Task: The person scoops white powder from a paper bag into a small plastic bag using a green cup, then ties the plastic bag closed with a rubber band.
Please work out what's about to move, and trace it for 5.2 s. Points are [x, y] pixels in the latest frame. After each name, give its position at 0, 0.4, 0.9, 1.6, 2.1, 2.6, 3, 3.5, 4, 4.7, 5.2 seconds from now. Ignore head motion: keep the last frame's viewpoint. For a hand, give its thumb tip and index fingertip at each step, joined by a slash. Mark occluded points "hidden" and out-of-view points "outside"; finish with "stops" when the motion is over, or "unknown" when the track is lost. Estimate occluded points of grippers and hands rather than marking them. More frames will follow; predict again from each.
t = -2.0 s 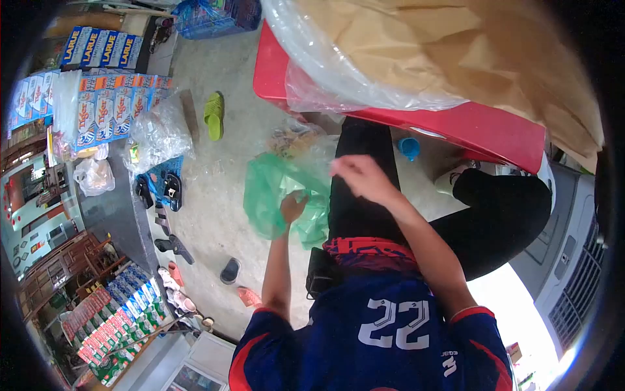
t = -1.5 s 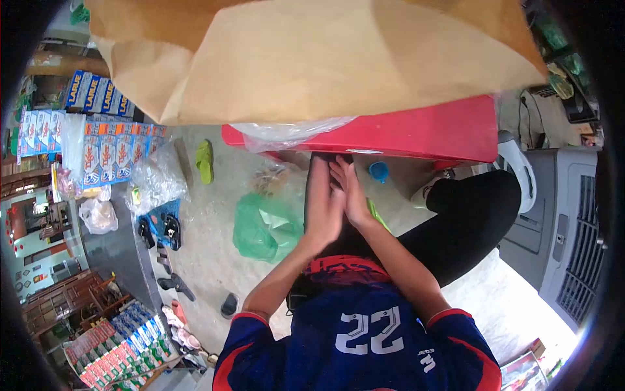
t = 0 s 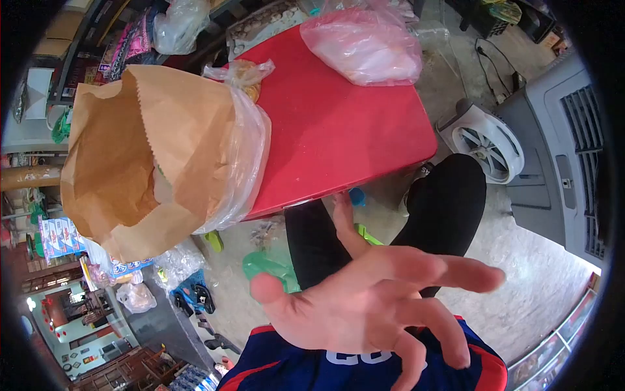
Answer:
small clear plastic bag: hidden hidden hidden hidden hidden hidden outside outside [322, 96] [320, 132] [308, 134]
left hand: [242, 278]/[416, 253] [293, 249]/[469, 189] [223, 230]/[308, 166] [318, 157]/[327, 157] [307, 153]/[318, 156] [310, 152]/[322, 155] [314, 150]/[325, 155] [316, 148]/[318, 140] [365, 183]/[319, 64] [352, 139]/[342, 109] [336, 142]/[334, 125]
right hand: [340, 186]/[339, 182] [340, 185]/[340, 182] [323, 225]/[319, 218] [366, 32]/[368, 26] [364, 27]/[370, 22] outside outside outside [397, 78]/[379, 59] [351, 106]/[295, 55] [322, 106]/[299, 70]

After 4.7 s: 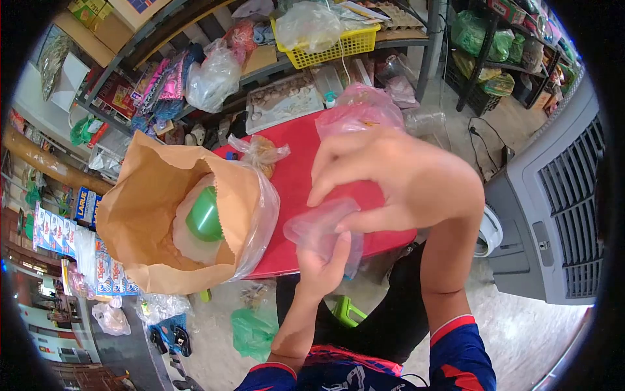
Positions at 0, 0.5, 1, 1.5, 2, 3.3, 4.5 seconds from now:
small clear plastic bag: [325, 231] [317, 231] [317, 229] [321, 235] [316, 277] [322, 285] [346, 317]
left hand: [346, 232]/[341, 210] [334, 234]/[334, 221] [338, 237]/[332, 217] [337, 236]/[332, 219] [314, 306]/[342, 243] [308, 336]/[348, 274] [371, 295]/[355, 268]
right hand: [347, 225]/[320, 190] [331, 223]/[322, 201] [331, 233]/[322, 204] [336, 235]/[340, 217] [338, 266]/[335, 259] [338, 311]/[336, 303] [349, 194]/[330, 224]

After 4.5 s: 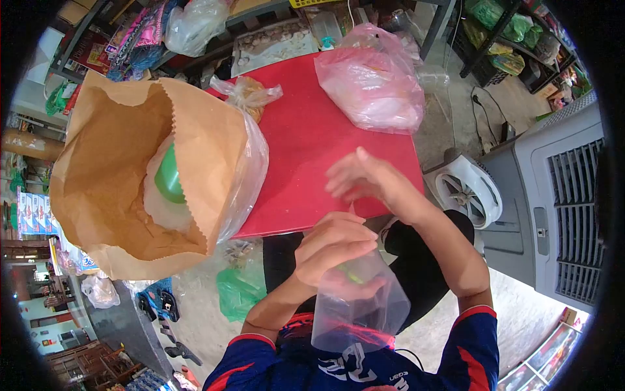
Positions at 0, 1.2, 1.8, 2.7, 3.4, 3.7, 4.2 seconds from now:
small clear plastic bag: [357, 303] [274, 275] [273, 268] [251, 284] hidden hidden [63, 203]
green plastic cup: [171, 176] [171, 176] [171, 176] [171, 176] [152, 192] [146, 183] [147, 203]
large brown paper bag: [156, 176] [156, 176] [154, 178] [122, 209] stops
left hand: [385, 273]/[374, 242] [295, 282]/[275, 256] [286, 272]/[264, 249] [272, 289]/[247, 265] unknown
right hand: [361, 144]/[332, 179] [335, 196]/[339, 193] [245, 146]/[233, 110] [108, 219]/[107, 203] [171, 183]/[154, 171] [160, 189]/[147, 163] [175, 212]/[162, 167]

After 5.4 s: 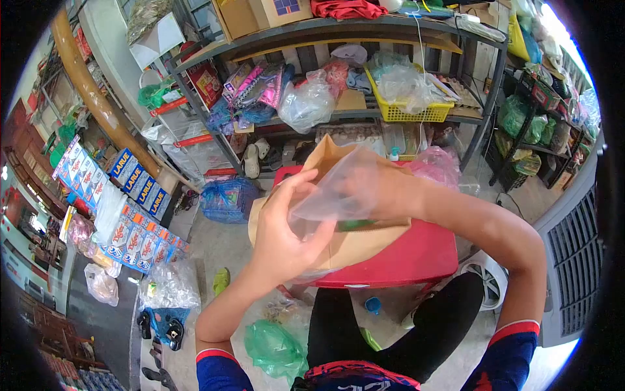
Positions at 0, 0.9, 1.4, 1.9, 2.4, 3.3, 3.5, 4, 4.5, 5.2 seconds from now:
small clear plastic bag: [337, 191] [327, 169] [310, 155] [318, 191] [323, 191] [291, 180] [293, 181] [280, 163] [316, 169] [329, 184]
green plastic cup: [352, 221] [335, 198] [335, 198] [345, 217] hidden hidden [320, 220] [337, 187] [388, 177] [398, 169]
left hand: [328, 218]/[314, 178] [321, 221]/[291, 146] [330, 202]/[294, 146] [310, 211]/[302, 196] [315, 214]/[296, 194] [292, 181]/[286, 178] [296, 182]/[291, 180] [294, 178]/[285, 176] [322, 184]/[310, 173] [344, 212]/[325, 166]
right hand: [346, 213]/[333, 195] [347, 179]/[328, 181] [340, 201]/[332, 192] [347, 199]/[344, 195] [326, 214]/[312, 208] [307, 216]/[311, 218] [316, 207]/[321, 216] [340, 171]/[344, 192] [392, 160]/[393, 180] [409, 143]/[412, 169]

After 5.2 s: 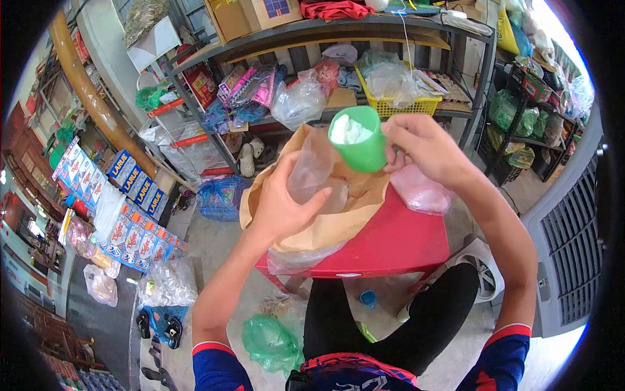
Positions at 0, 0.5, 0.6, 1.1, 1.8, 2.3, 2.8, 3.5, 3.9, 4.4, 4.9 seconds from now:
small clear plastic bag: [312, 168] [317, 178] [317, 179] [320, 180] [323, 177] [321, 179] [321, 183] [316, 187] [312, 191] [302, 190] [298, 194]
green plastic cup: [358, 139] [355, 141] [352, 143] [336, 148] [334, 150] [321, 147] [314, 149] [299, 155] [295, 151] [290, 144] [323, 134]
left hand: [327, 194]/[309, 153] [332, 191]/[310, 152] [333, 192]/[312, 154] [345, 179]/[320, 141] [351, 176]/[321, 137] [348, 165]/[322, 138] [343, 165]/[318, 131] [336, 163]/[316, 136] [329, 161]/[307, 131] [321, 162]/[300, 137] [292, 180]/[281, 162]
right hand: [382, 126]/[388, 151] [371, 126]/[391, 143] [367, 129]/[387, 140] [346, 137]/[363, 136] [344, 136]/[356, 131] [333, 132]/[341, 123] [323, 133]/[332, 126] [303, 138]/[307, 129] [287, 140]/[291, 131] [289, 131]/[297, 118] [324, 123]/[338, 117]

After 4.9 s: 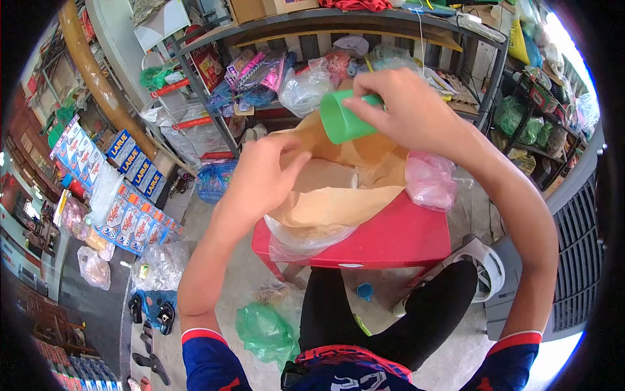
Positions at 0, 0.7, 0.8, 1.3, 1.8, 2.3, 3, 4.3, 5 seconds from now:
small clear plastic bag: [314, 176] [315, 186] [313, 188] [309, 204] [316, 205] [325, 180] [330, 169] [328, 169] [323, 169]
green plastic cup: [349, 115] [336, 169] [333, 173] [316, 173] [313, 176] [337, 143] [361, 131] [343, 135] [324, 137]
left hand: [310, 161]/[299, 143] [289, 200]/[287, 198] [295, 225]/[295, 225] [296, 257]/[296, 253] [306, 242]/[303, 238] [299, 177]/[288, 175] [312, 143]/[298, 147] [311, 153]/[310, 125] [306, 150]/[304, 124]
right hand: [351, 104]/[363, 100] [346, 165]/[350, 161] [342, 168]/[342, 166] [330, 177]/[333, 177] [311, 168]/[315, 167] [346, 133]/[359, 147] [376, 121]/[385, 141] [344, 126]/[358, 128] [325, 130]/[342, 128]

